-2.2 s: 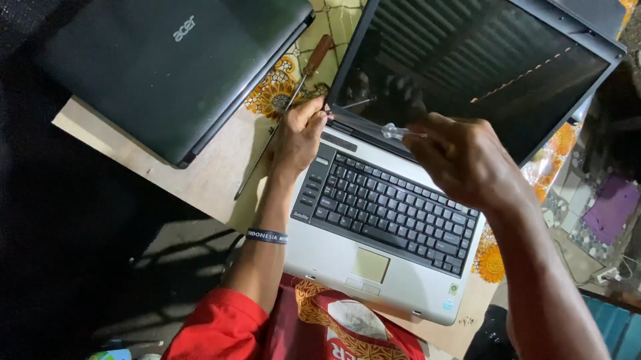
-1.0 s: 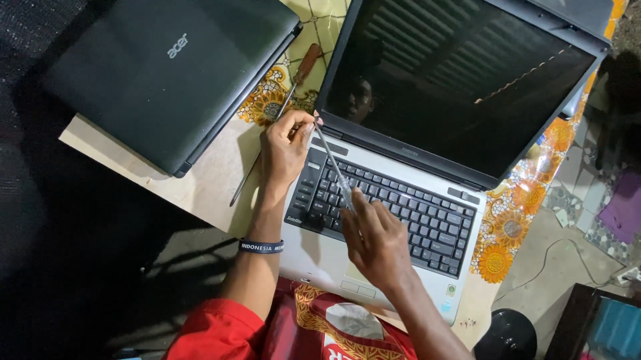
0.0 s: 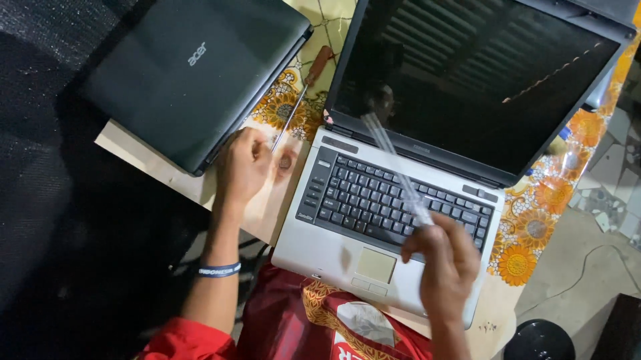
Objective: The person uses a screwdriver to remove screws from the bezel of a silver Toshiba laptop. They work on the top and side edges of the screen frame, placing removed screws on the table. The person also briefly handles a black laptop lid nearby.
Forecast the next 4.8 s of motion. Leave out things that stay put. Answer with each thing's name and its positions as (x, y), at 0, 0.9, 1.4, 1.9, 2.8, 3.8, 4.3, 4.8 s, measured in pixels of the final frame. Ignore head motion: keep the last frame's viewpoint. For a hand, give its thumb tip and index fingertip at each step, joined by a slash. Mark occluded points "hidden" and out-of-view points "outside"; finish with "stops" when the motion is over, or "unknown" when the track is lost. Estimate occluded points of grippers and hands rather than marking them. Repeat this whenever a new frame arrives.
clear-handled flat screwdriver: (409, 190) (547, 287) (538, 258) (549, 247) (561, 241) (550, 255) (560, 257) (577, 249)
left hand: (262, 148)/(264, 149) (406, 175)/(415, 175) (496, 198)/(511, 187) (508, 229)/(509, 197) (462, 240)/(479, 213) (472, 216)/(469, 217) (468, 215)/(474, 220) (482, 211)/(503, 194)
right hand: (428, 228)/(417, 221) (553, 304)/(547, 285) (535, 266)/(534, 253) (555, 251)/(540, 242) (562, 243)/(550, 239) (544, 253)/(539, 253) (552, 256)/(547, 244) (557, 239)/(545, 228)

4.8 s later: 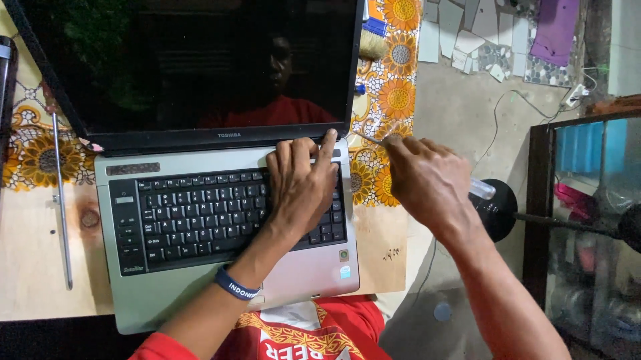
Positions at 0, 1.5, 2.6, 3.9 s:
clear-handled flat screwdriver: (416, 160) (397, 145) (387, 163) (385, 159)
left hand: (326, 161)/(332, 137) (337, 161)/(343, 133) stops
right hand: (396, 158)/(385, 151) (385, 145)/(378, 150) (375, 156)/(370, 158) (376, 157)/(372, 159)

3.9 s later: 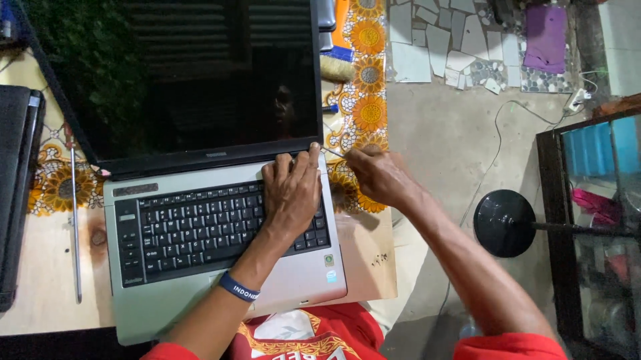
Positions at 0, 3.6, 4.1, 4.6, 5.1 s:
clear-handled flat screwdriver: (361, 165) (352, 176) (338, 187) (361, 162) (358, 123)
right hand: (353, 164)/(349, 166) (350, 180)/(336, 147) (340, 198)/(325, 162) (359, 166)/(354, 142) (354, 120)/(350, 120)

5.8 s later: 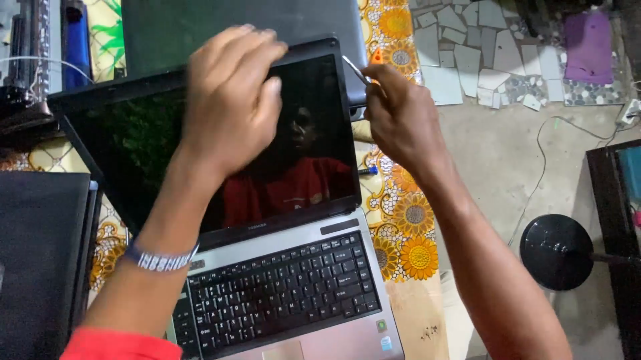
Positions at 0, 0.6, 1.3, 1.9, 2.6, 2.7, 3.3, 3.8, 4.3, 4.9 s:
clear-handled flat screwdriver: (386, 98) (401, 95) (399, 101) (388, 98) (354, 211) (339, 236) (287, 317) (358, 297) (376, 270) (287, 148)
left hand: (271, 80)/(281, 48) (328, 42)/(321, 39) (336, 38)/(326, 40) (334, 41)/(322, 32) (274, 197)/(277, 201) (248, 239)/(252, 248) (165, 340)/(174, 337) (120, 345)/(123, 336) (104, 336)/(117, 327) (92, 115)/(49, 82)
right hand: (374, 88)/(360, 80) (364, 64)/(351, 40) (358, 84)/(351, 40) (357, 91)/(347, 42) (320, 214)/(273, 186) (315, 247)/(261, 218) (259, 335)/(202, 327) (340, 299)/(300, 275) (371, 284)/(344, 255) (238, 129)/(226, 102)

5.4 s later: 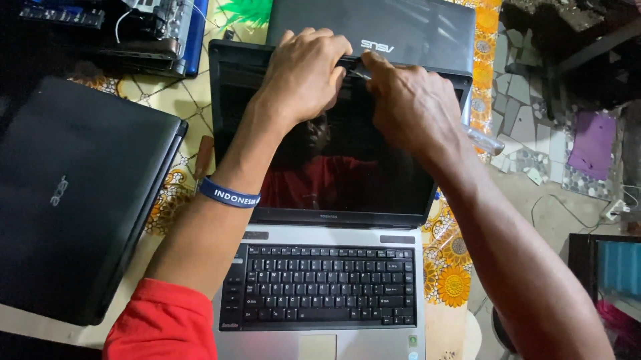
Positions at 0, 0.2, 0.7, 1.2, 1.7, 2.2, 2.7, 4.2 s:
clear-handled flat screwdriver: (426, 110) (425, 112) (398, 128) (406, 124) (434, 201) (440, 224) (408, 253) (275, 114)
left hand: (343, 68)/(346, 54) (342, 63)/(350, 55) (343, 58)/(344, 66) (347, 66)/(351, 56) (332, 61)/(340, 62) (140, 260)/(145, 254) (151, 279)/(158, 272) (197, 55)/(209, 37)
right hand: (381, 84)/(371, 72) (397, 93)/(362, 50) (360, 115)/(357, 61) (382, 106)/(371, 56) (417, 181)/(416, 163) (424, 223)/(417, 191) (389, 238)/(371, 215) (227, 76)/(220, 47)

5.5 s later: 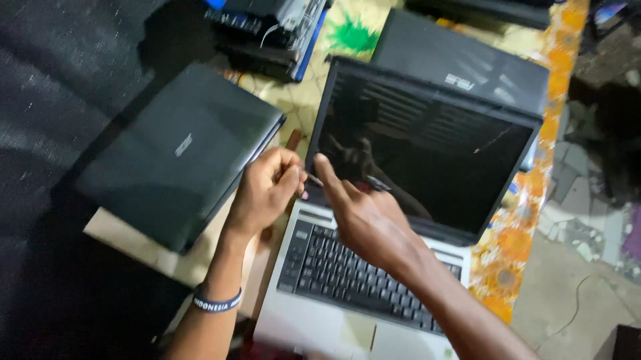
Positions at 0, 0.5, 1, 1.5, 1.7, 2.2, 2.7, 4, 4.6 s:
clear-handled flat screwdriver: (366, 210) (506, 315) (476, 301) (481, 331) stops
long red-handled screwdriver: (288, 155) (288, 155) (278, 238) (252, 255) (348, 335) outside outside outside outside
left hand: (297, 168)/(303, 175) (242, 235)/(238, 238) (260, 231)/(247, 229) (220, 232)/(214, 243) (245, 287)/(249, 295) (465, 349)/(473, 333) (469, 294)/(467, 251) (462, 288)/(478, 256) (466, 291)/(470, 254)
right hand: (348, 210)/(320, 163) (489, 311)/(502, 292) (469, 296)/(474, 283) (507, 351)/(508, 330) outside/(494, 338) outside outside outside outside

